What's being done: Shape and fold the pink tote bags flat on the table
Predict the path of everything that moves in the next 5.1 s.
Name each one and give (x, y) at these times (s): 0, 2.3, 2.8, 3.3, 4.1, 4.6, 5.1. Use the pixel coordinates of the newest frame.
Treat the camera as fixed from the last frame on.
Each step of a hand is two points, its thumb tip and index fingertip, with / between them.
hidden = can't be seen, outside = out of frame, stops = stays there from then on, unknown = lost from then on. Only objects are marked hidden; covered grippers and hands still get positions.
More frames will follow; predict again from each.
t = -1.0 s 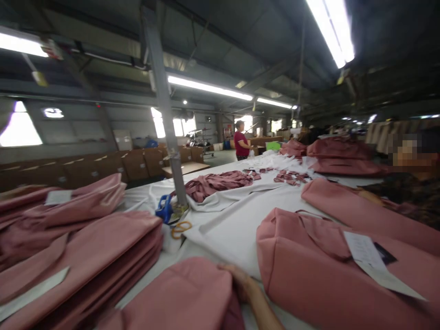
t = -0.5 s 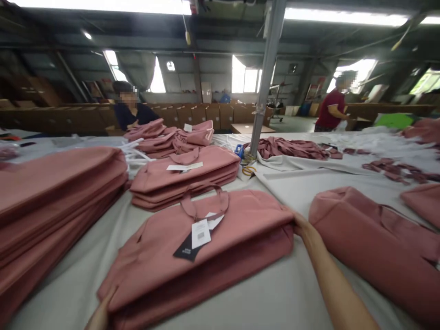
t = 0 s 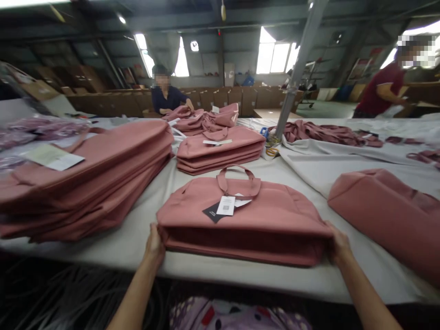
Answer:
pink tote bag with hang tags: (241, 220) (233, 204) (241, 206) (222, 221) (232, 228) (229, 224) (236, 231)
right hand: (322, 219)/(316, 221) (261, 246)/(258, 235) (261, 251)/(258, 237) (283, 227)/(286, 211) (299, 228)/(304, 217) (302, 227)/(313, 218) (307, 232)/(316, 222)

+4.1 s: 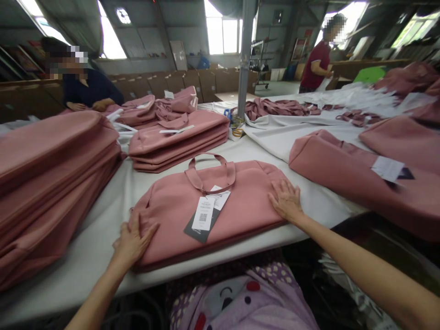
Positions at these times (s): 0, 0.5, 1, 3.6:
left hand: (153, 221)/(138, 208) (156, 223)/(135, 214) (156, 232)/(134, 223) unknown
right hand: (270, 193)/(273, 182) (272, 192)/(280, 182) (277, 195)/(283, 184) (306, 200)/(297, 195)

